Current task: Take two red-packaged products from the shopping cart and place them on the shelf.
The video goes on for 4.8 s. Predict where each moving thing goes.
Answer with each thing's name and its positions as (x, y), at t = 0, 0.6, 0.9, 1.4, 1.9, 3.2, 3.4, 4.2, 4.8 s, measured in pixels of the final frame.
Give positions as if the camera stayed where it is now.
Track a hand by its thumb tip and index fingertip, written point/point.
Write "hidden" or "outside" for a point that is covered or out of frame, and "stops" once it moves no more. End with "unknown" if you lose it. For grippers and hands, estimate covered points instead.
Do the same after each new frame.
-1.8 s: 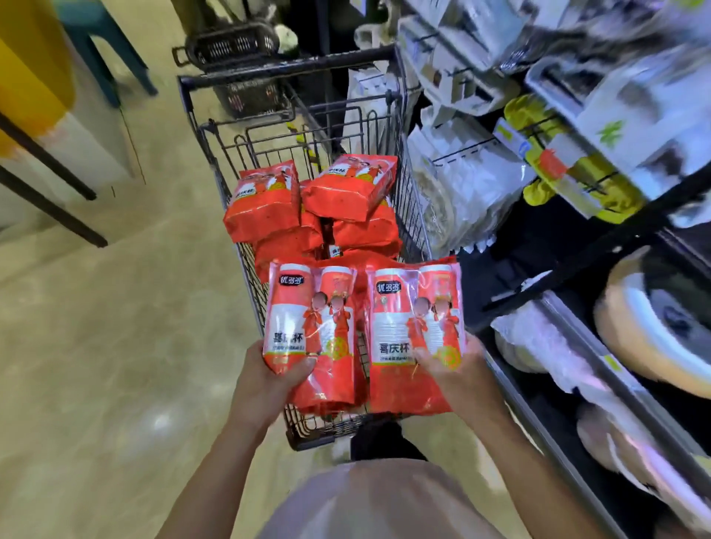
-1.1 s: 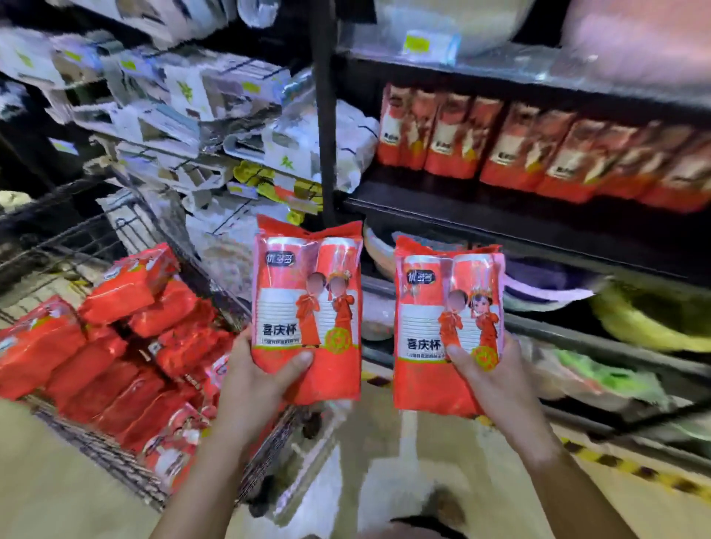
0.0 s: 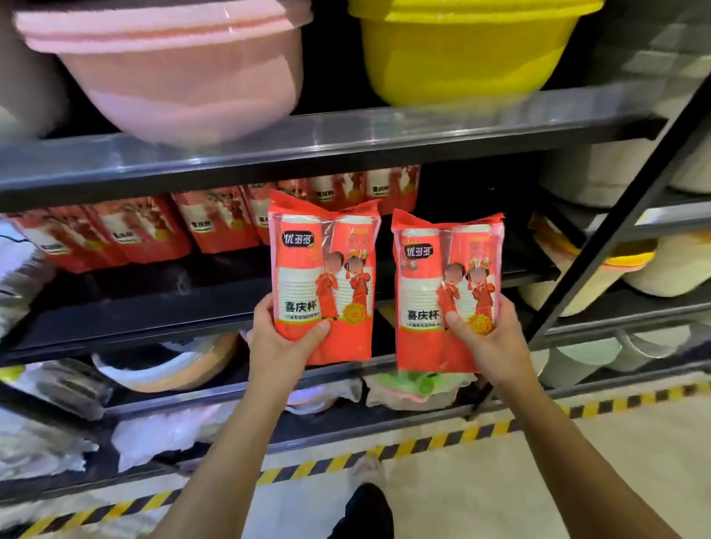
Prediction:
red pack of paper cups: (323, 278) (354, 220) (356, 211) (342, 204) (334, 205) (328, 205) stops
red pack of paper cups: (447, 291) (433, 219) (429, 209) (407, 198) (397, 200) (393, 195) stops
left hand: (327, 323)/(284, 294) (360, 239)/(323, 226) (362, 236)/(323, 222) (343, 227)/(306, 212) (332, 229)/(303, 216) outside/(212, 509) outside outside outside
right hand: (450, 313)/(475, 291) (428, 240)/(445, 229) (424, 228)/(440, 211) (407, 208)/(430, 192) (397, 202)/(418, 187) (432, 521)/(450, 473) outside/(339, 480) outside outside

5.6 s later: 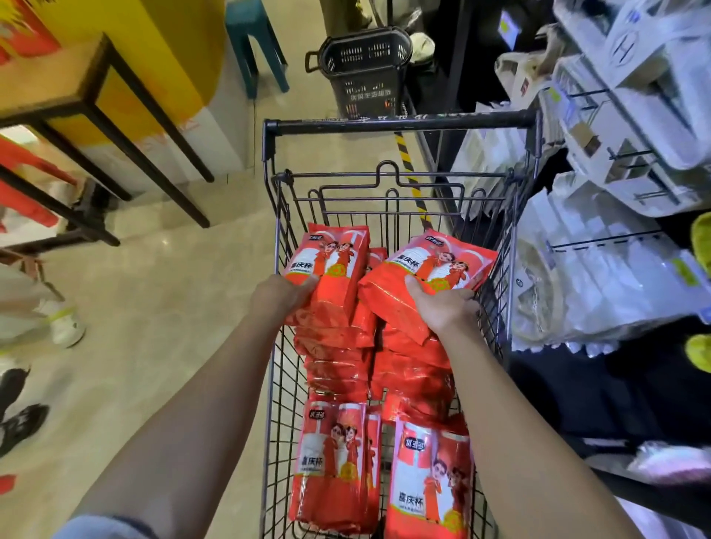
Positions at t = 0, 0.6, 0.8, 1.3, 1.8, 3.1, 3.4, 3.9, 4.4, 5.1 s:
red pack of paper cups: (327, 272) (333, 295) (334, 312) (291, 447) outside hidden outside outside outside outside
red pack of paper cups: (428, 280) (444, 301) (452, 336) outside hidden hidden hidden hidden hidden hidden
left hand: (318, 275)/(285, 293) (331, 302)/(315, 313) (326, 326)/(313, 334) (263, 517)/(267, 457) outside unknown
right hand: (412, 273)/(469, 295) (437, 313)/(452, 316) (449, 355)/(459, 343) outside unknown

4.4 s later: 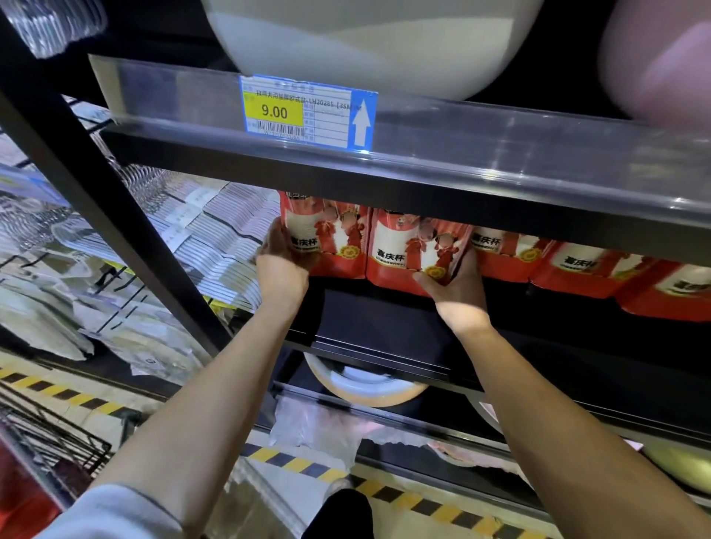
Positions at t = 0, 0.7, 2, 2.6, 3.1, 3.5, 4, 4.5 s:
left hand: (310, 253)/(283, 224) (320, 339)/(291, 315) unknown
right hand: (413, 275)/(455, 245) (472, 362)/(502, 327) outside outside outside/(2, 476) outside outside outside

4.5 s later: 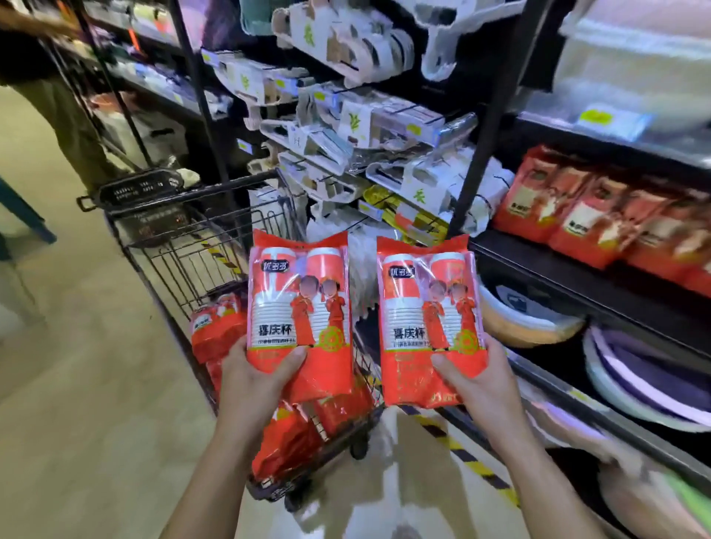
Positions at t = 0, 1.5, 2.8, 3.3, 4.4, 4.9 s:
red pack of paper cups: (300, 317) (677, 273) (653, 264) (659, 250) stops
red pack of paper cups: (430, 320) outside outside outside stops
left hand: (310, 351)/(278, 334) (690, 298)/(673, 273) (662, 268)/(639, 246) (633, 309)/(614, 295) (375, 462)/(339, 445) (253, 418)/(223, 418)
right hand: (431, 358)/(459, 332) outside outside outside (530, 447)/(543, 416) (375, 377)/(383, 361)

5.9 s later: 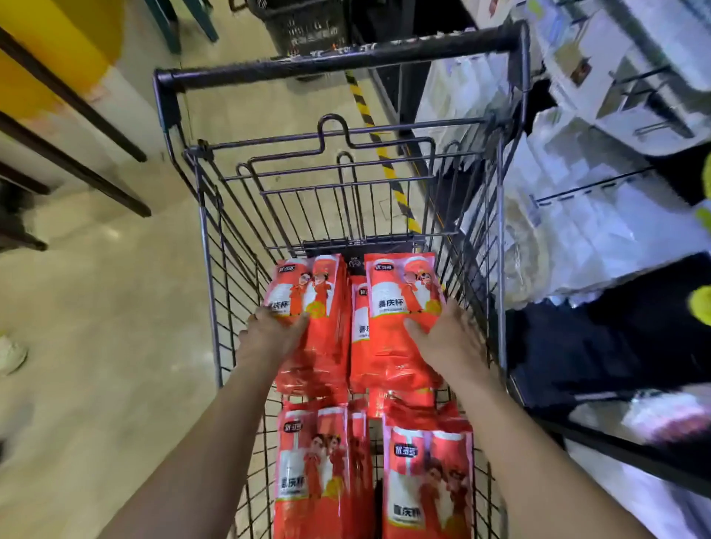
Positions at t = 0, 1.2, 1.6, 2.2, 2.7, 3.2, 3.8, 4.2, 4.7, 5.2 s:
red pack of paper cups: (306, 308) (281, 444) outside hidden hidden hidden hidden hidden hidden hidden
red pack of paper cups: (404, 308) (446, 491) outside hidden hidden hidden hidden hidden hidden hidden
left hand: (308, 315)/(262, 315) (277, 523)/(256, 469) outside unknown
right hand: (407, 317)/(453, 300) outside/(488, 528) outside unknown

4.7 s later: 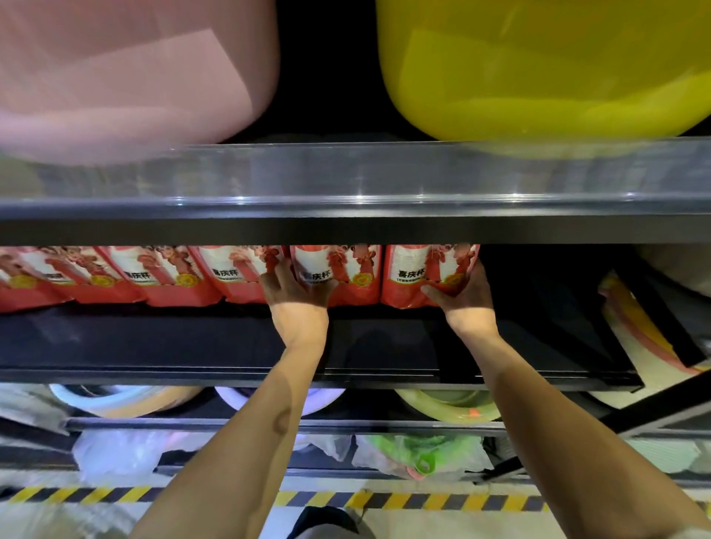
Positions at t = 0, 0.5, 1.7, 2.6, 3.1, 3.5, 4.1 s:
left hand: (339, 284)/(288, 263) (321, 309)/(301, 326) outside outside outside outside outside
right hand: (420, 289)/(456, 260) (446, 300)/(480, 285) outside outside outside outside outside

